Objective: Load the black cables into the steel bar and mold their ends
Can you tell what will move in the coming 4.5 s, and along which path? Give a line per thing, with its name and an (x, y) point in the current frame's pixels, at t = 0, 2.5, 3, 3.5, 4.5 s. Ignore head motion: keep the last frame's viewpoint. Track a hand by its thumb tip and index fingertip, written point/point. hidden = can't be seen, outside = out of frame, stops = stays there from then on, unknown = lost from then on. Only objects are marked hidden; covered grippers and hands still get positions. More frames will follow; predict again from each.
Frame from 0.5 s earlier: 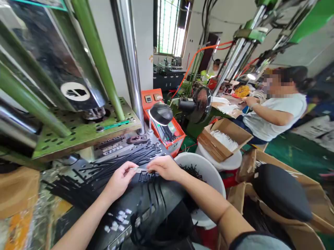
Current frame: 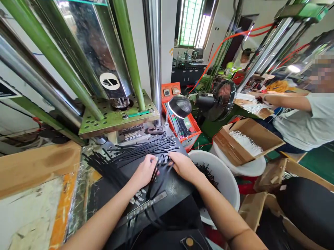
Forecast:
slotted steel bar: (163, 160) (155, 214) stops
bunch of black cables with silver plugs: (115, 177) (115, 177) (115, 177) (115, 177) (109, 181)

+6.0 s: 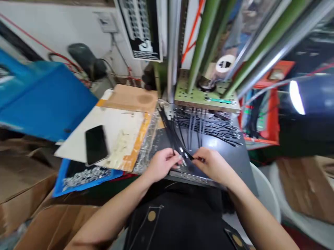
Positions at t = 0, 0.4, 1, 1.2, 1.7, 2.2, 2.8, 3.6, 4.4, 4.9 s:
slotted steel bar: (192, 178) (192, 178) (192, 178) (192, 178) (195, 178) (189, 176) (193, 178) (188, 173) (198, 173) (200, 170)
set of four black cables: hidden hidden hidden hidden (197, 195) (198, 197) (197, 197) (194, 194) (193, 193) (188, 184)
bunch of black cables with silver plugs: (173, 133) (188, 132) stops
left hand: (182, 157)/(179, 159) (165, 170)/(170, 163) (203, 159)/(210, 161) (206, 163)/(210, 167) (193, 178)/(195, 181) (203, 161)/(209, 161) (223, 164)/(221, 163) unknown
right hand: (196, 160)/(193, 162) (220, 159)/(218, 162) (225, 151)/(221, 150) (300, 163)/(299, 157) (205, 182)/(202, 186) (210, 183)/(206, 182) (206, 182)/(206, 188) (207, 177)/(205, 173) (214, 177)/(209, 172) unknown

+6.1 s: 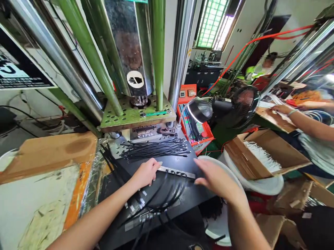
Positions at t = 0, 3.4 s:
slotted steel bar: (174, 172) (185, 175)
right hand: (196, 176)/(190, 161) (191, 214)/(193, 218)

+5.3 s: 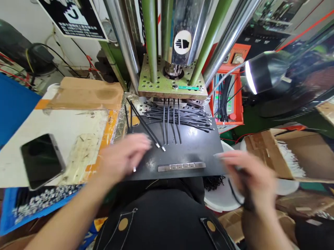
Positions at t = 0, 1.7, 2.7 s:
slotted steel bar: (182, 167) (163, 167) (162, 167)
set of four black cables: hidden (173, 184) (166, 180)
left hand: (159, 163)/(163, 163) (120, 166)/(128, 168) (134, 167)/(138, 156)
right hand: (233, 164)/(229, 160) (179, 165)/(176, 161) (156, 153)/(151, 146)

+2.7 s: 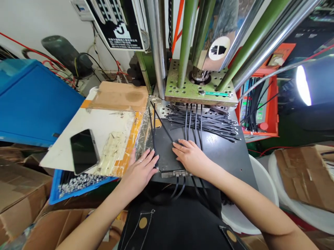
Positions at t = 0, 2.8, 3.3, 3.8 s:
slotted steel bar: hidden (194, 102) (224, 135) (215, 143)
set of four black cables: (194, 125) (187, 136) (223, 165) (203, 164)
left hand: (156, 168)/(160, 157) (190, 95)/(187, 98) (223, 132)/(217, 134) (220, 140)/(212, 144)
right hand: (177, 157)/(172, 149) (214, 104)/(211, 98) (259, 144)/(249, 137) (237, 156)/(228, 141)

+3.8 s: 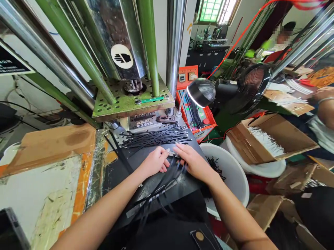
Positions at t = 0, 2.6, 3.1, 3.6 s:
slotted steel bar: (173, 155) (179, 160) stops
left hand: (170, 153)/(168, 158) (123, 238)/(127, 247) (126, 225)/(126, 239) unknown
right hand: (189, 160)/(178, 150) (193, 205)/(195, 208) unknown

